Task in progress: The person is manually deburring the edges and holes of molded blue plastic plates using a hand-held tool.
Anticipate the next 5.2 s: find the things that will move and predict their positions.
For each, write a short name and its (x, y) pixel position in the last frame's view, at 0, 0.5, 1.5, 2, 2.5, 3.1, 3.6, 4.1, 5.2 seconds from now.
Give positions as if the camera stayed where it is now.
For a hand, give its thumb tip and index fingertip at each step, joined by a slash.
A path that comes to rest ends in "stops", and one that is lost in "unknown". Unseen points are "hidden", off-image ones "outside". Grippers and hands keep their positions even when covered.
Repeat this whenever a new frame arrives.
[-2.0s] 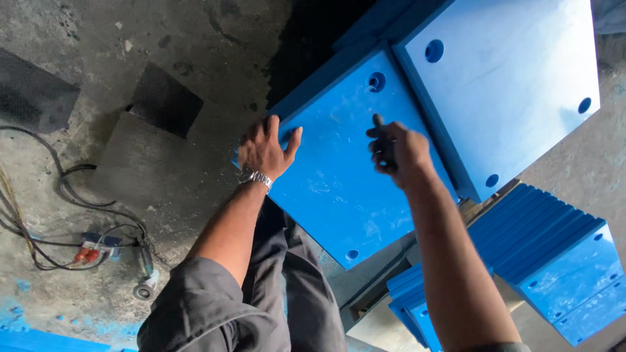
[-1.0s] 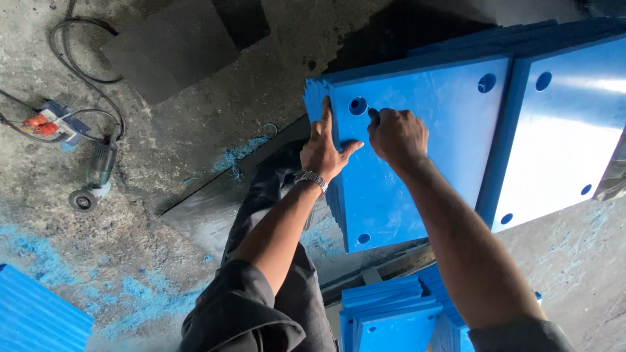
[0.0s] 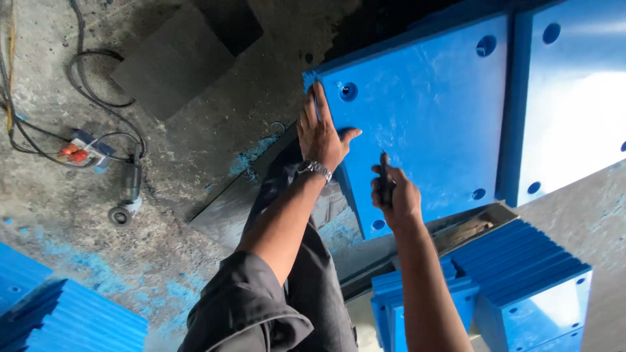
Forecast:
dark-handled deburring tool: (385, 181) (409, 218) (396, 209) (399, 229) (377, 216) (353, 306) (398, 330) (385, 258) (467, 163)
blue plastic plate with four holes: (421, 125) (421, 125) (421, 125) (421, 125) (436, 122) (417, 258) (466, 298) (485, 283) (485, 283)
blue plastic plate with four holes: hidden hidden hidden hidden hidden outside outside outside (374, 90)
left hand: (359, 132)/(315, 85) (371, 198)/(416, 167) (377, 205)/(411, 163) (373, 119)/(382, 81) (335, 76)/(313, 53) (355, 185)/(346, 185) (421, 242)/(407, 235) (384, 219)/(380, 214) (393, 70)/outside
right hand: (392, 167)/(375, 170) (406, 219)/(411, 218) (399, 203)/(393, 203) (399, 216)/(391, 228) (369, 207)/(373, 219) (347, 303)/(344, 304) (394, 324)/(390, 327) (387, 257)/(376, 260) (468, 161)/(462, 167)

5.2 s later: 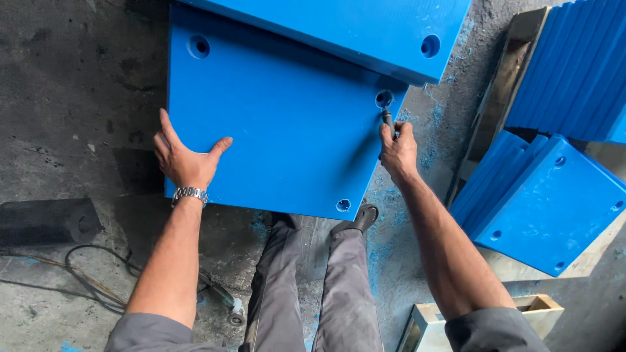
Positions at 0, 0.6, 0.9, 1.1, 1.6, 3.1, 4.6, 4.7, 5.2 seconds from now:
dark-handled deburring tool: (388, 123) (394, 113) (402, 110) (403, 122) (393, 116) (352, 214) (210, 50) (201, 46) (210, 30)
left hand: (230, 140)/(158, 109) (298, 181)/(281, 115) (305, 180)/(291, 114) (307, 180)/(292, 115) (303, 182)/(291, 118) (299, 210)/(287, 158) (247, 163)/(172, 124) stops
right hand: (383, 124)/(392, 128) (392, 118)/(404, 111) (402, 115)/(409, 113) (395, 125)/(405, 136) (389, 101)/(384, 107) (346, 208)/(347, 221) (216, 61)/(216, 43) (201, 49)/(208, 34) (205, 37)/(225, 23)

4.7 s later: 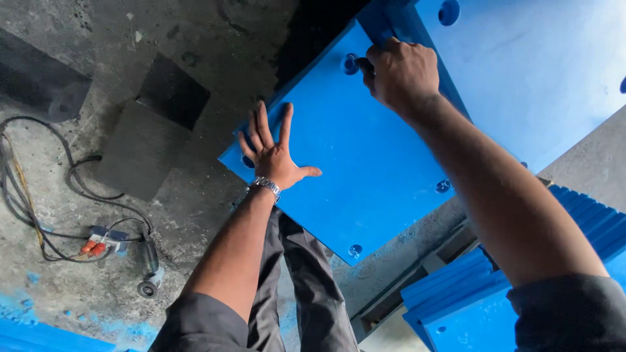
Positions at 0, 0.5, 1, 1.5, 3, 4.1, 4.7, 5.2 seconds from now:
dark-handled deburring tool: (365, 66) (377, 59) (351, 90) (363, 98) (285, 159) (381, 240) (399, 285) (402, 286)
blue plastic plate with four holes: (344, 149) (344, 149) (344, 149) (344, 149) (352, 143) (360, 144) (365, 212) (375, 233)
left hand: (319, 173)/(287, 106) (320, 174)/(288, 107) (321, 173)/(289, 107) (320, 171)/(284, 107) (295, 179)/(273, 175) (279, 156)/(248, 152) (264, 222)/(250, 225) (274, 213)/(266, 214)
right hand: (365, 69)/(377, 62) (371, 62)/(391, 63) (346, 68)/(348, 88) (364, 89)/(349, 92) (280, 161)/(297, 161) (375, 227)/(377, 233) (387, 277)/(389, 283) (392, 289)/(393, 293)

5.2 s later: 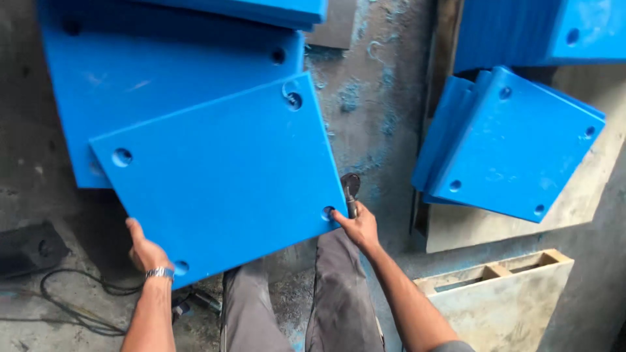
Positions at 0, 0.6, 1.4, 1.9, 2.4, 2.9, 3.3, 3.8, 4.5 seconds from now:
dark-handled deburring tool: (351, 206) (486, 264) (368, 194) (272, 66) outside (283, 41) (293, 39) outside outside
blue plastic plate with four holes: (225, 181) (442, 181) (493, 169) stops
left hand: (129, 221)/(152, 222) (351, 164)/(345, 174) (273, 147)/(268, 148) (161, 56)/(127, 10) (230, 51)/outside (233, 45)/outside (227, 49)/outside outside outside
right hand: (335, 216)/(348, 218) (469, 260)/(468, 270) (361, 196)/(364, 204) (261, 65)/(271, 65) (274, 6)/outside (268, 37)/(283, 64) (284, 22)/(267, 22) outside outside

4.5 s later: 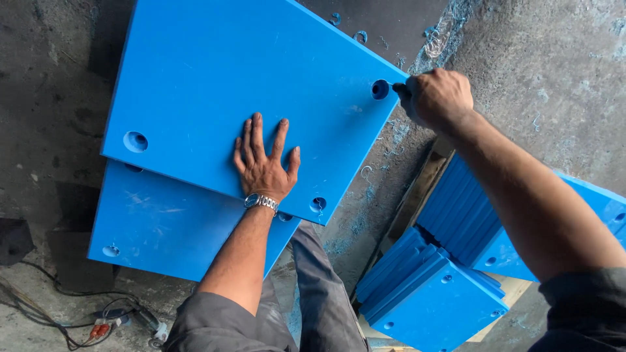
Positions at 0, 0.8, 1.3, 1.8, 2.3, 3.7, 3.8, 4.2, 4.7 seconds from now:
dark-handled deburring tool: (401, 89) (413, 95) outside outside outside (141, 108) (154, 112) (174, 153) (171, 98)
left hand: (297, 148)/(285, 119) (296, 144)/(286, 116) (302, 150)/(294, 122) (301, 148)/(291, 118) (305, 146)/(295, 116) (308, 132)/(296, 101) (309, 131)/(298, 100) (324, 129)/(315, 107) (322, 136)/(302, 103)
right hand: (398, 91)/(420, 102) (412, 79)/(394, 79) outside outside outside/(217, 4) (143, 113)/(148, 92) (157, 120)/(173, 103) (150, 139)/(169, 155) (162, 89)/(140, 100)

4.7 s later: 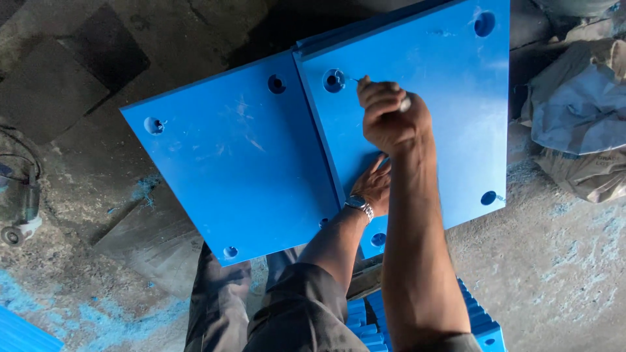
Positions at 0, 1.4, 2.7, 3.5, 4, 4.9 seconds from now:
dark-handled deburring tool: (389, 97) (400, 232) outside outside (388, 252) (402, 183)
blue plastic plate with four holes: (411, 127) (424, 120) (312, 313) outside stops
left hand: (409, 197)/(412, 163) (342, 58)/(337, 26) (306, 267)/(291, 263) (344, 310)/(338, 305) (377, 183)/(404, 147) (374, 176)/(411, 117)
right hand: (383, 83)/(373, 78) (393, 219)/(391, 233) outside outside (386, 255)/(389, 244) (400, 190)/(403, 191)

